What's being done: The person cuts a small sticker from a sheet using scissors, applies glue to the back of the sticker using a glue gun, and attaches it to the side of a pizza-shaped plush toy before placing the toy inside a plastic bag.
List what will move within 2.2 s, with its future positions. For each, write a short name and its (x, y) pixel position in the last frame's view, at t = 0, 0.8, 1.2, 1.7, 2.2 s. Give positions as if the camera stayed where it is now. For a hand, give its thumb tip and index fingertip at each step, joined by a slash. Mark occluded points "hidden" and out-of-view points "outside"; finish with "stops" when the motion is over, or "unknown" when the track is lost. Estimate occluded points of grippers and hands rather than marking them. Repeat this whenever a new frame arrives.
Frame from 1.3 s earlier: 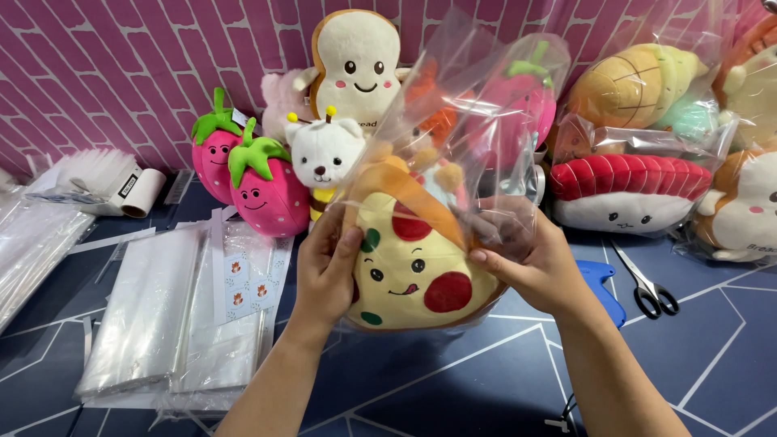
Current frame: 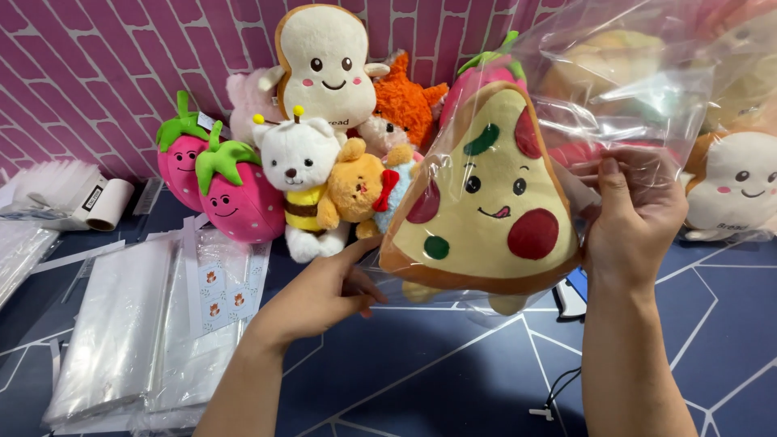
pizza slice plush toy: (483, 200) (473, 213) (437, 195) (453, 193) (417, 241)
clear plastic bag: (534, 158) (529, 162) (495, 162) (484, 156) (431, 188)
left hand: (365, 303)/(392, 239) (392, 289)/(394, 237) (335, 241)/(332, 234) (325, 265)/(350, 210) (357, 262)/(374, 247)
right hand: (606, 157)/(605, 159) (606, 177)/(598, 173) (525, 219)/(548, 179) (508, 218)/(533, 145) (509, 264)/(457, 175)

